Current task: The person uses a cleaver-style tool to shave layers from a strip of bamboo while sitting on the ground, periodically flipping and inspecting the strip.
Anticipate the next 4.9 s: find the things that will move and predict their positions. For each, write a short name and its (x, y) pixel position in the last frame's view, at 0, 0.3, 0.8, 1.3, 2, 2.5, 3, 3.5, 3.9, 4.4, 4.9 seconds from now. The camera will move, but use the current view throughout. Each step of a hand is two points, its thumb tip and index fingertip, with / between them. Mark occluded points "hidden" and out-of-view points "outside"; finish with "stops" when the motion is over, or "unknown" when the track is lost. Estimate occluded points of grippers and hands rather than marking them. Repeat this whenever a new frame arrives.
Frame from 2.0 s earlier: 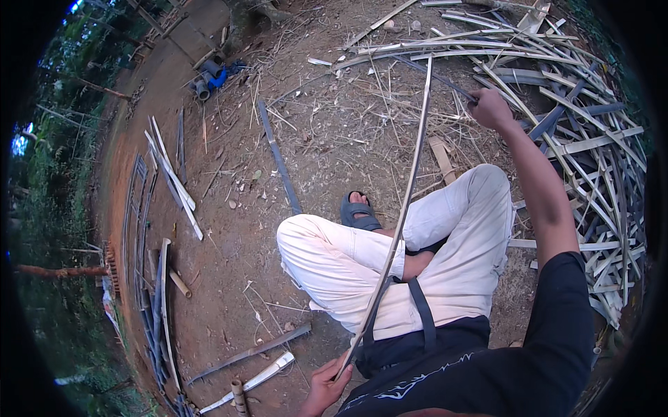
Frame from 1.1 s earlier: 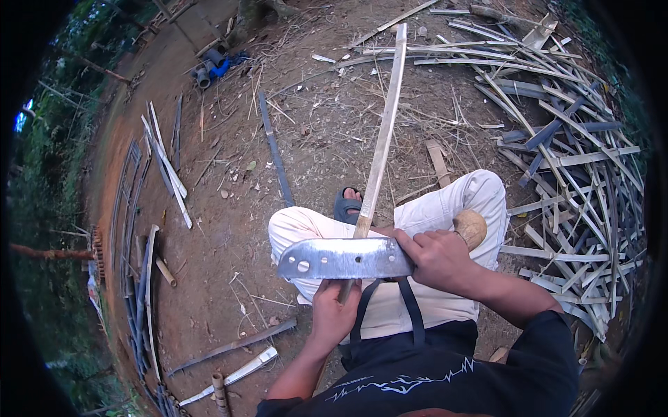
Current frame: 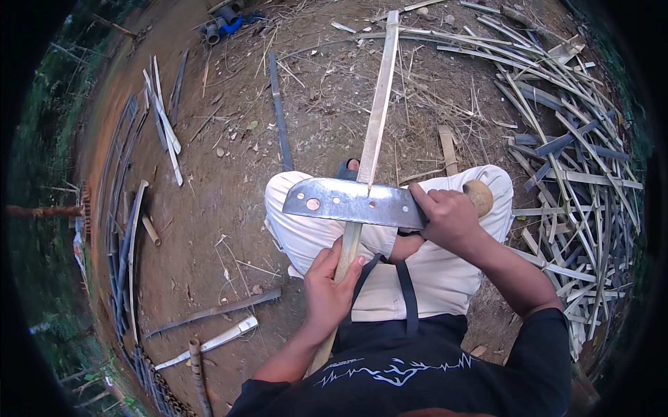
cleaver with wooden handle: (376, 205) (365, 224) (367, 213) (365, 229) (382, 180) (377, 216) (362, 230) (393, 170) (397, 168) (439, 98) (460, 65)
thin shaved bamboo strip: (364, 182) (351, 184) (352, 187) (347, 192) (360, 209) (363, 194) (356, 191) (367, 199) (362, 197) (363, 187) (375, 187)
left hand: (356, 263)/(347, 245) (352, 252)/(348, 242) (354, 253)/(340, 230) (354, 262)/(345, 245) (358, 278)/(344, 258) (355, 290)/(339, 267) (348, 280)/(339, 257) (351, 287)/(345, 267) (342, 292)/(330, 270) (325, 318)/(313, 297) (320, 327)/(308, 306)
right hand: (416, 223)/(415, 192) (406, 242)/(404, 200) (409, 218)/(405, 192) (412, 214)/(404, 194) (417, 203)/(412, 181) (424, 203)/(414, 184) (408, 222)/(403, 190) (437, 175)/(432, 156) (443, 171)/(437, 153) (464, 124)/(461, 112) (476, 97)/(473, 88)

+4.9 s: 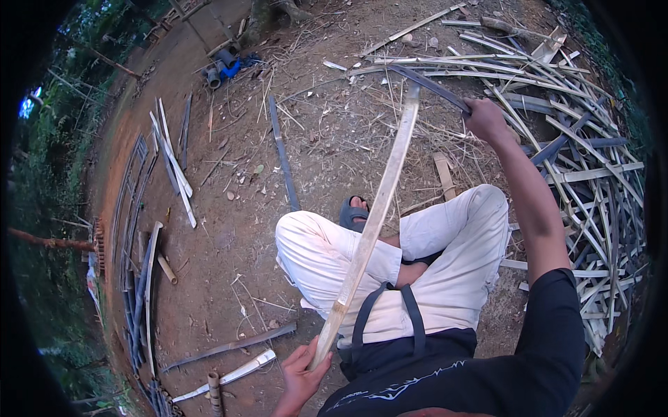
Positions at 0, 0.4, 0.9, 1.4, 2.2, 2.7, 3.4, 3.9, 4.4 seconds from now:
cleaver with wooden handle: (444, 94) (466, 81) (389, 259) (391, 255) (474, 203) (472, 202) (491, 222) (512, 207) (513, 268)
thin shaved bamboo strip: (374, 224) (388, 224) (391, 214) (384, 220) (259, 232) (281, 196) (292, 175) (283, 179) (282, 146)
left hand: (331, 356)/(319, 337) (328, 362)/(320, 345) (361, 307)/(370, 299) (360, 325)/(366, 314) (278, 275)/(287, 270) (284, 205)/(288, 207) (300, 203)/(292, 201) (333, 253)/(332, 255) (288, 277)/(300, 273)
right hand: (462, 124)/(459, 114) (480, 104)/(480, 104) (423, 248)/(418, 224) (438, 231)/(427, 214) (499, 225)/(502, 201) (501, 229)/(506, 203) (520, 257)/(529, 229) (522, 237)/(531, 223) (505, 287)/(519, 282)

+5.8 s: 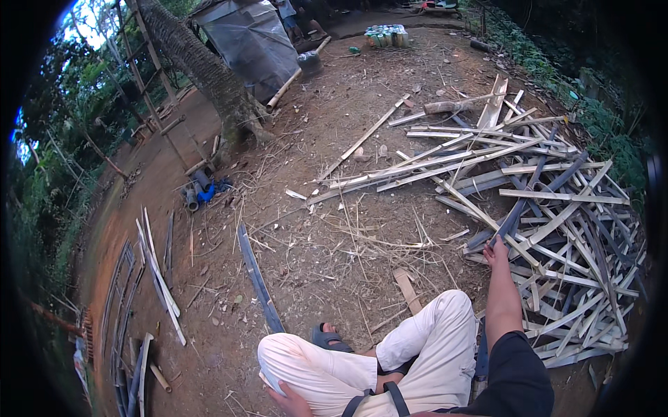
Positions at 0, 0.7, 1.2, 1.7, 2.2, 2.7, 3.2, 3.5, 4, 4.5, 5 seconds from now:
thick bamboo strip with nodes: (521, 203) (537, 204) (563, 234) (532, 250) (502, 239) (517, 231) (549, 240) (530, 273) (564, 305) (610, 339) (353, 335)
left hand: (280, 382)/(270, 386) (281, 380)/(273, 383) (353, 374)/(321, 363) (526, 359)/(523, 341) (496, 315)/(483, 313) (412, 367)/(404, 367) (398, 374)/(392, 375) (394, 369)/(390, 367) (409, 369)/(403, 368) (420, 317)/(425, 323) (225, 240)/(272, 219)
right hand: (499, 232)/(490, 240) (524, 231)/(520, 235) (563, 301)/(565, 301) (509, 321)/(512, 318) (485, 306)/(474, 300) (496, 267)/(487, 274) (550, 275)/(542, 282) (506, 311)/(493, 319) (547, 395)/(552, 400) unknown

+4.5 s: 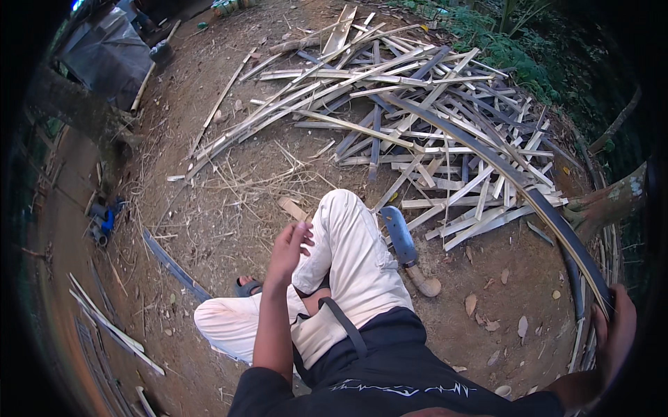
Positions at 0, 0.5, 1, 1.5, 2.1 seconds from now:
thick bamboo strip with nodes: (517, 177) (233, 250) (121, 314) (109, 302) (116, 296)
left hand: (300, 222)/(311, 227) (119, 226)/(143, 188) unknown
right hand: (599, 314)/(614, 289) (431, 267)/(430, 290) (421, 230)/(430, 234) (413, 270)/(427, 257) (409, 266)/(419, 252)

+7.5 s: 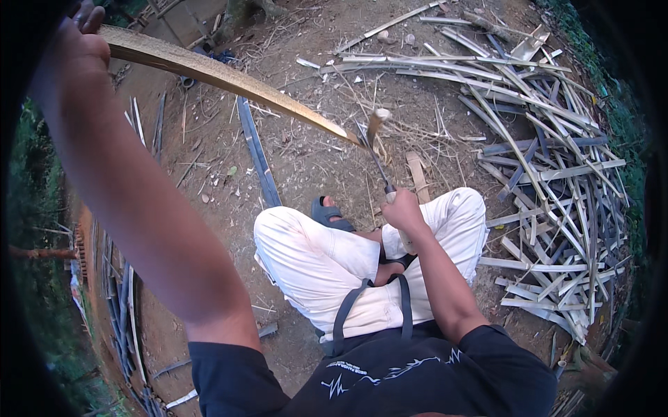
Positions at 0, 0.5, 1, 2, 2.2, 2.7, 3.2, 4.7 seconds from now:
cleaver with wooden handle: (380, 169) (394, 176) (392, 159) (381, 146) (382, 137) (393, 141) (382, 146) (394, 162)
thick bamboo strip with nodes: hidden hidden hidden (267, 50) (264, 45) (270, 36) (254, 50) (245, 37)
right hand: (383, 204)/(389, 204) (399, 203)/(400, 211) (389, 184)/(399, 180) (381, 165)/(386, 167) (380, 155)/(386, 159) (381, 156)/(380, 163) (385, 167)/(389, 168) (407, 190)/(391, 193)

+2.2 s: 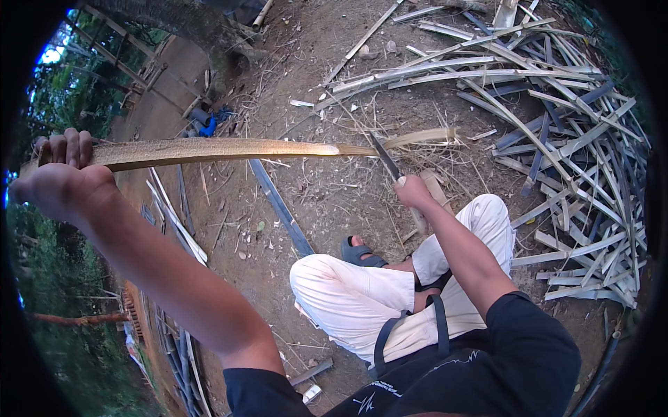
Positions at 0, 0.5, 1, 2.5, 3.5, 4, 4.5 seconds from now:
cleaver with wooden handle: (390, 167) (404, 165) (394, 174) (409, 188) (411, 187) (408, 191) (406, 194)
thick bamboo strip with nodes: (230, 149) (229, 146) (220, 168) (198, 181) (202, 174) (199, 186) (198, 178)
right hand: (393, 186)/(400, 188) (395, 184)/(397, 190) (402, 194)/(407, 192) (427, 213)/(413, 219) (437, 213)/(423, 215) (436, 203)/(417, 215) (417, 215)/(411, 216)

